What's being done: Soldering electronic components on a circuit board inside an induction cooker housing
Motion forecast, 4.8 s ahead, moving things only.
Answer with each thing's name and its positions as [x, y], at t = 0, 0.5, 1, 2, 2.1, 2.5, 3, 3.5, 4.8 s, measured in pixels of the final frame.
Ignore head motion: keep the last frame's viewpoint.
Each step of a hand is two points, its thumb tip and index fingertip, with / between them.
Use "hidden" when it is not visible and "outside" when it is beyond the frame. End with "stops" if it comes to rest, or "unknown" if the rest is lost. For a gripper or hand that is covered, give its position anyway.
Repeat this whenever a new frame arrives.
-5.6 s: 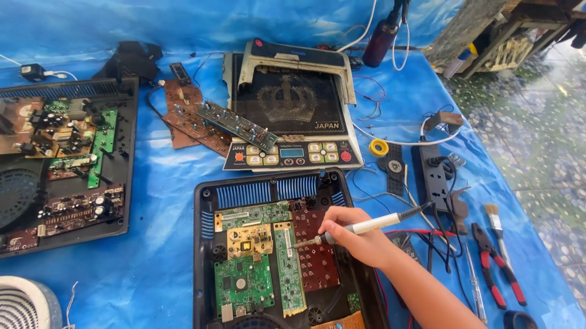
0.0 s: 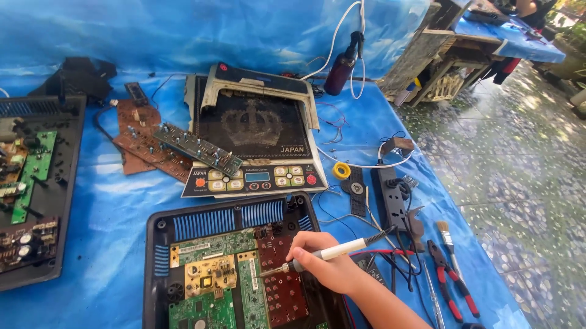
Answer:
white and grey soldering iron: [326, 255] [326, 255] [328, 259] [348, 260] [361, 268] [369, 282] [354, 293] [357, 294] [356, 317]
right hand: [293, 248]/[290, 261] [294, 247]/[291, 261] [291, 251]/[289, 239] [319, 258]/[304, 259] [337, 272]/[317, 272] [337, 284]/[337, 301] [321, 294]/[331, 309] [324, 295]/[334, 309] [313, 312]/[313, 311]

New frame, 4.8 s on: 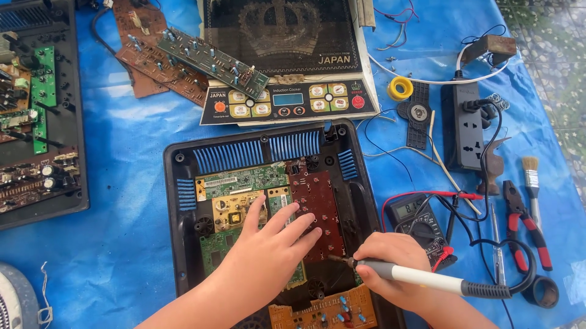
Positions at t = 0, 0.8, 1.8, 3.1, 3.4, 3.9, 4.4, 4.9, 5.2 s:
white and grey soldering iron: [412, 276] [411, 276] [413, 280] [431, 267] [373, 160] [336, 135] [337, 143] [337, 149] [337, 149]
left hand: [291, 259]/[317, 231] [291, 257]/[317, 232] [292, 255]/[316, 231] [293, 243]/[310, 226] [240, 208]/[250, 194] [255, 200]/[264, 189] stops
right hand: [359, 266]/[358, 261] [358, 268]/[357, 261] [357, 266]/[357, 261] [376, 251]/[364, 243] [328, 165]/[323, 184] [294, 139]/[293, 154] [292, 148]/[296, 158] [289, 151]/[294, 157] [289, 152]/[295, 158]

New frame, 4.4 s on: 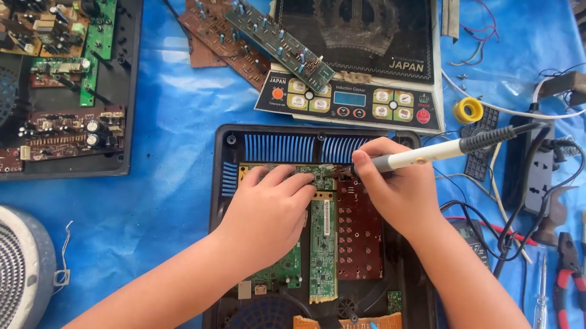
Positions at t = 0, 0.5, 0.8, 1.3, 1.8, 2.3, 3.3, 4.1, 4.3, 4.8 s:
white and grey soldering iron: [410, 158] [409, 166] [409, 165] [417, 167] [444, 165] [434, 198] [412, 187] [407, 175] [405, 174] [410, 177]
left hand: [304, 203]/[311, 190] [307, 203]/[312, 190] [306, 203]/[311, 192] [271, 187]/[294, 177] [273, 189]/[291, 181] [275, 202]/[289, 195] stops
right hand: [357, 154]/[357, 165] [355, 157]/[354, 164] [353, 158]/[355, 165] [361, 156]/[360, 167] [390, 151]/[381, 164] [374, 167]/[374, 180] [359, 164]/[362, 173] [362, 159]/[365, 177] stops

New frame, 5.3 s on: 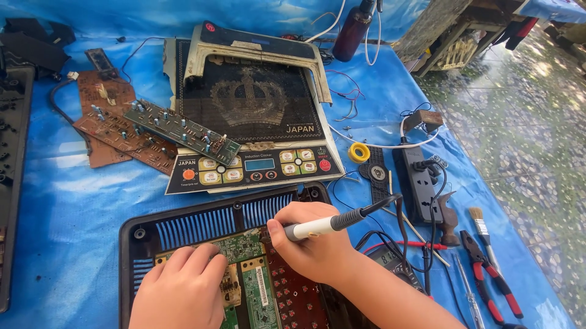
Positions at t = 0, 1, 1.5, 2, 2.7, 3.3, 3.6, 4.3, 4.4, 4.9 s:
left hand: [209, 282]/[216, 273] [210, 281]/[216, 274] [211, 281]/[218, 275] [214, 275]/[219, 272] [206, 273]/[220, 268] stops

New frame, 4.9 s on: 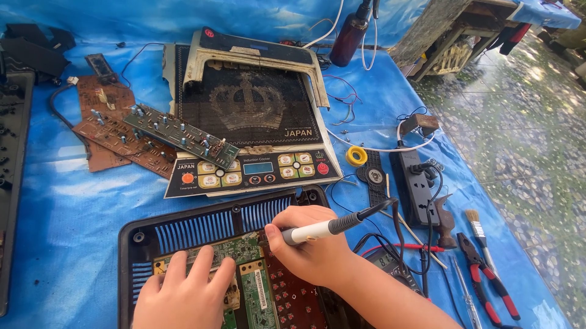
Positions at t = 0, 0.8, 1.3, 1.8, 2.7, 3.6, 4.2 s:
left hand: [204, 277]/[221, 271] [205, 278]/[220, 271] [204, 279]/[220, 272] [205, 278]/[221, 270] [213, 285]/[223, 271] stops
right hand: [268, 227]/[277, 238] [267, 227]/[277, 238] [268, 228]/[276, 238] [267, 228]/[276, 238] [266, 229]/[273, 238] [259, 235]/[266, 241] [260, 235]/[267, 241]

